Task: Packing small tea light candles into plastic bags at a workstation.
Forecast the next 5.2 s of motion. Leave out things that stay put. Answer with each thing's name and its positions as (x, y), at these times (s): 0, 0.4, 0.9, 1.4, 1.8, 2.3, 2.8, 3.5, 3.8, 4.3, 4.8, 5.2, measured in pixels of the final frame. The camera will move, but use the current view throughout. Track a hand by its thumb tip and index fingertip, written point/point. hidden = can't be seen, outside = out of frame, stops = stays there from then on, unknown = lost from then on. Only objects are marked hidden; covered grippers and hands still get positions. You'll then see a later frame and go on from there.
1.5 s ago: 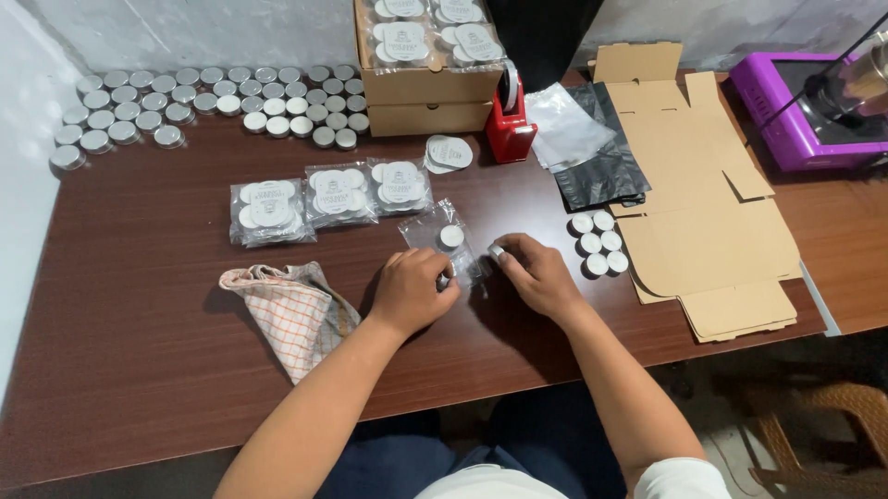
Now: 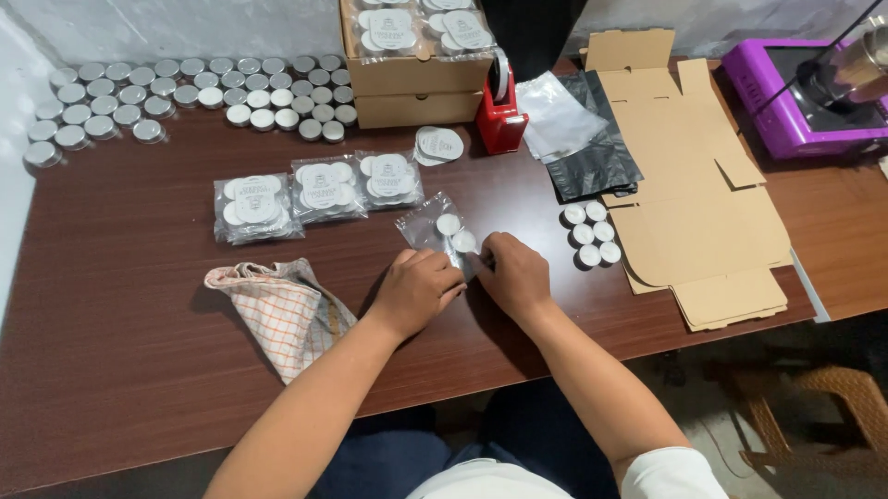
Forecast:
white tea light candle: (588, 255) (583, 259) (504, 286) (472, 267) (439, 236) stops
white tea light candle: (609, 252) (609, 252) (609, 252) (609, 252) (609, 252) (553, 278) (465, 270) (444, 252) stops
round white paper label: hidden hidden hidden hidden hidden hidden hidden hidden hidden (432, 145) (441, 145) (487, 296)
right hand: (479, 266)/(487, 257) (566, 261)/(572, 240) (494, 301)/(497, 284) (478, 292)/(485, 288) (514, 276)/(510, 269) (551, 283)/(548, 274) (470, 288)/(466, 285) (464, 302)/(456, 274) (461, 318)/(450, 270) (449, 161)/(442, 139) (459, 158)/(454, 155) (501, 294)/(488, 287)

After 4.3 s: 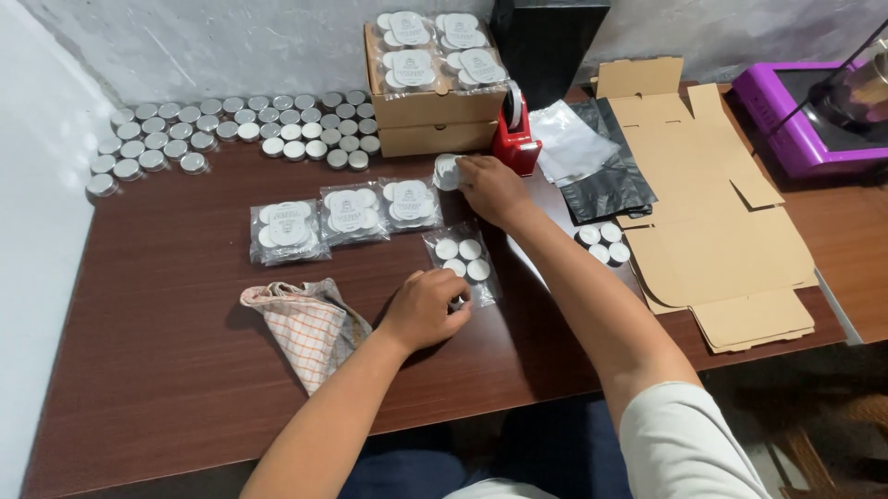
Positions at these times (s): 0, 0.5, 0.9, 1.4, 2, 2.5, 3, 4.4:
round white paper label: (450, 169) (458, 169) (503, 313) (472, 315) (475, 303) (474, 311) (468, 278) (458, 256)
left hand: (466, 303)/(464, 301) (468, 300)/(467, 300) (471, 297)/(468, 295) (469, 293)/(467, 293) (469, 291)/(466, 290) (458, 288)/(468, 277) (463, 295)/(471, 291) (464, 303)/(467, 301)
right hand: (466, 184)/(459, 164) (475, 181)/(470, 179) (516, 311)/(504, 304) (482, 330)/(473, 306) (486, 317)/(477, 311) (492, 324)/(481, 319) (497, 293)/(507, 284) (491, 285)/(490, 270)

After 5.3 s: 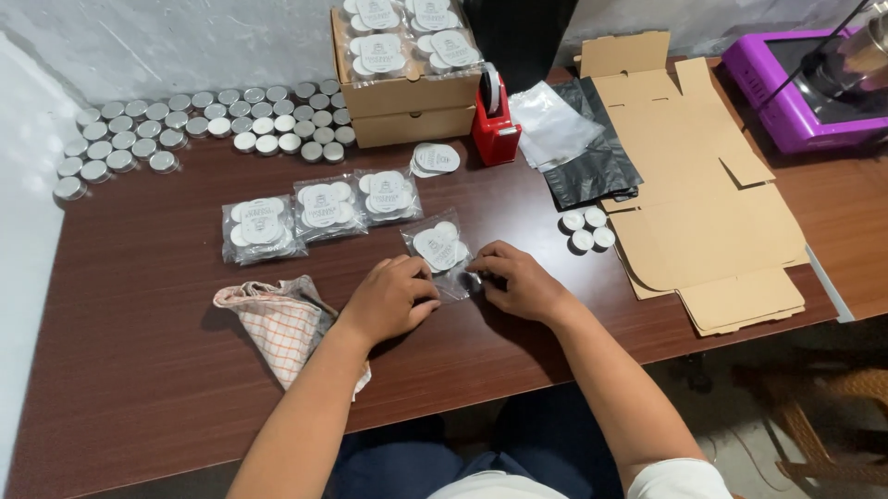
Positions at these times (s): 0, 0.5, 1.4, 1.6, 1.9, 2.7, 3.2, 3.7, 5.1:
clear plastic bag: (441, 254) (445, 264) (458, 283) (450, 282) (455, 289) (454, 296) (461, 298) (457, 299) (460, 306)
white tea light candle: (445, 231) (456, 259) (472, 301) (466, 302) (471, 301) (468, 305) (469, 307) (469, 307) hidden
white tea light candle: (423, 241) (433, 266) (448, 305) (441, 305) (447, 304) (445, 307) hidden hidden hidden
left hand: (435, 306)/(432, 298) (433, 263)/(430, 270) (441, 264)/(445, 257) (435, 264)/(438, 254) (426, 270)/(432, 263) (416, 288)/(425, 285) (454, 310)/(448, 304) (457, 313)/(447, 307) (457, 319)/(446, 307)
right hand: (486, 282)/(470, 269) (467, 302)/(459, 256) (479, 253)/(479, 251) (473, 268)/(474, 254) (480, 268)/(474, 261) (481, 292)/(477, 286) (474, 289)/(475, 284) (512, 110)/(515, 116) (471, 298)/(465, 285)

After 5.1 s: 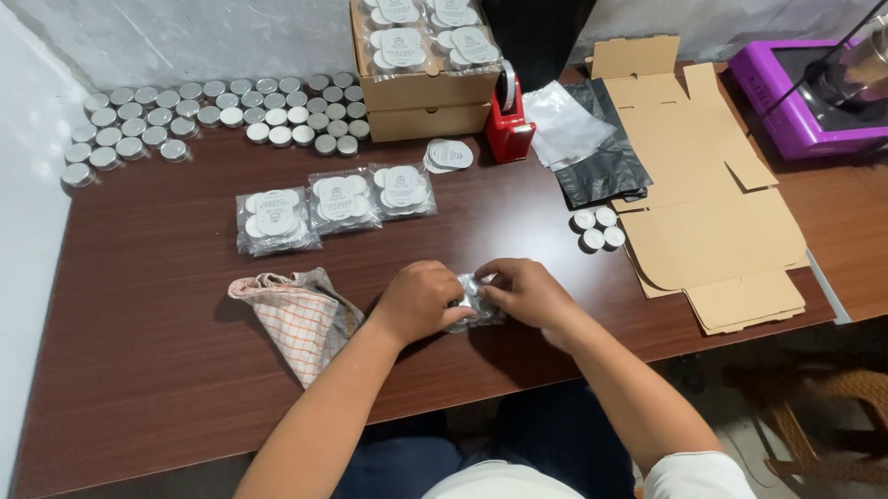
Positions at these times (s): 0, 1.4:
left hand: (468, 314)/(457, 302) (442, 304)/(434, 283)
right hand: (483, 293)/(476, 280) (477, 313)/(471, 283)

